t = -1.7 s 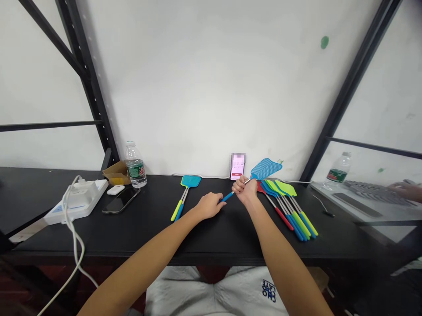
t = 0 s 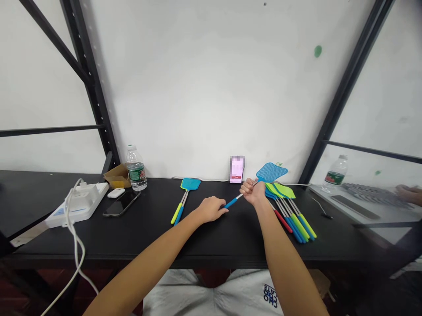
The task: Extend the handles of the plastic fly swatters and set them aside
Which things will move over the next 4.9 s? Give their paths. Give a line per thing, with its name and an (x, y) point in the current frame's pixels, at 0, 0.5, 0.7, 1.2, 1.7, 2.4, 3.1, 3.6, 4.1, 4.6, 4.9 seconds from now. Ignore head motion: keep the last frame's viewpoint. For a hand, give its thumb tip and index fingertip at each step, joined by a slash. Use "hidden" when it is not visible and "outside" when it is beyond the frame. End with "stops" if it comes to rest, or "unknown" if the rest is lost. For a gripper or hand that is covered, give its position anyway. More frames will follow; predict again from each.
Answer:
blue mesh fly swatter head: (271, 172) (265, 171) (261, 169) (255, 170) (242, 177) (230, 185) (229, 183) (227, 180) (229, 177) stops
telescopic swatter handle with blue grip: (236, 198) (232, 196) (230, 196) (227, 196) (218, 197) (202, 216) (201, 217) (203, 215) stops
left hand: (227, 211)/(222, 211) (227, 207)/(222, 208) (226, 204)/(223, 205) (224, 202)/(223, 204) (222, 198)/(220, 202) (219, 198)/(219, 205) (220, 195)/(221, 202) (223, 191)/(218, 199) (224, 188)/(220, 196) (223, 189)/(221, 197) (224, 189)/(222, 198)
right hand: (251, 179)/(255, 184) (246, 177)/(247, 185) (242, 179)/(242, 184) (245, 179)/(242, 180) (232, 183)/(231, 191) (222, 193)/(222, 201) (221, 188)/(224, 196) (221, 184)/(223, 194) (225, 180)/(225, 191) (227, 181)/(229, 187) (227, 181)/(231, 187)

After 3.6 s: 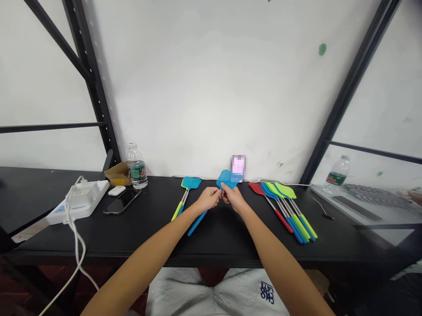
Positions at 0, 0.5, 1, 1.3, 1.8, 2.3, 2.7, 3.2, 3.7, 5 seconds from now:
blue mesh fly swatter head: (228, 179) (230, 177) (231, 174) (231, 174) (230, 179) (231, 177) (231, 177) (230, 178) (229, 179) (230, 196)
right hand: (222, 183)/(224, 194) (226, 179)/(226, 190) (228, 180)/(230, 187) (228, 180)/(232, 186) (225, 182)/(226, 188) (229, 179)/(232, 186) (230, 179)/(233, 185) (228, 179)/(233, 187) (228, 180)/(232, 186) (233, 188)/(235, 192)

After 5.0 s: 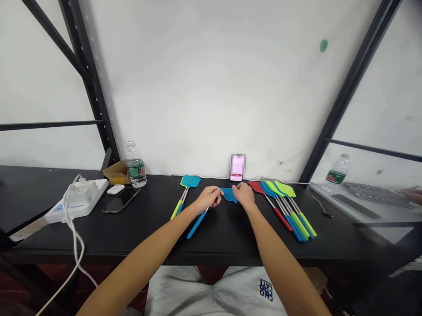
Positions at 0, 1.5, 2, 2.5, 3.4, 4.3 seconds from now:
telescopic swatter handle with blue grip: (204, 213) (218, 195) (226, 189) (230, 193) (223, 205) (224, 206)
left hand: (222, 191)/(223, 195) (222, 194)/(221, 199) (222, 194)/(221, 199) (214, 194)/(212, 196) (214, 199)/(211, 199) (213, 199)/(210, 199)
right hand: (233, 186)/(234, 190) (228, 182)/(229, 186) (242, 176)/(241, 182) (234, 179)/(232, 188) (218, 199)/(222, 202) (221, 202)/(224, 205)

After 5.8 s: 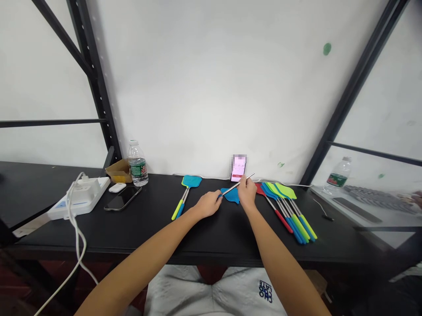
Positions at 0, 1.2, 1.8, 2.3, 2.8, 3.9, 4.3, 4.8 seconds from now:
blue mesh fly swatter head: (231, 195) (231, 195) (231, 193) (230, 194) hidden (251, 175) stops
telescopic swatter handle with blue grip: (228, 190) (223, 191) (217, 188) (218, 191) (220, 191) stops
left hand: (223, 198)/(221, 200) (223, 195)/(221, 199) (218, 190)/(217, 192) (219, 192)/(217, 196) (220, 193)/(217, 197) (221, 193)/(218, 199) stops
right hand: (244, 176)/(239, 183) (235, 178)/(231, 186) (228, 190)/(239, 190) (228, 197)/(239, 193) unknown

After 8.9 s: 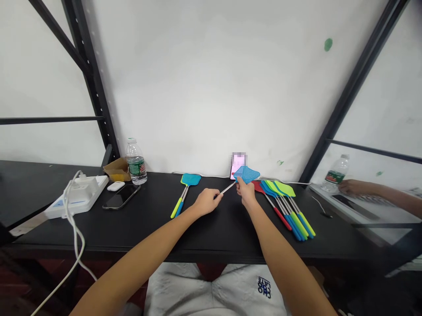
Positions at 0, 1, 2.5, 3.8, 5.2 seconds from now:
blue mesh fly swatter head: (247, 174) (245, 173) (264, 174) (262, 176) (256, 170)
telescopic swatter handle with blue grip: (220, 195) (220, 195) (227, 190) (224, 188) (222, 191)
left hand: (223, 195)/(218, 201) (225, 194)/(220, 203) (220, 196)/(217, 198) (213, 193)/(214, 197) (219, 194)/(219, 197)
right hand: (236, 176)/(238, 183) (233, 176)/(236, 184) (250, 174)/(251, 182) (249, 174)/(249, 180) (236, 175)/(235, 182)

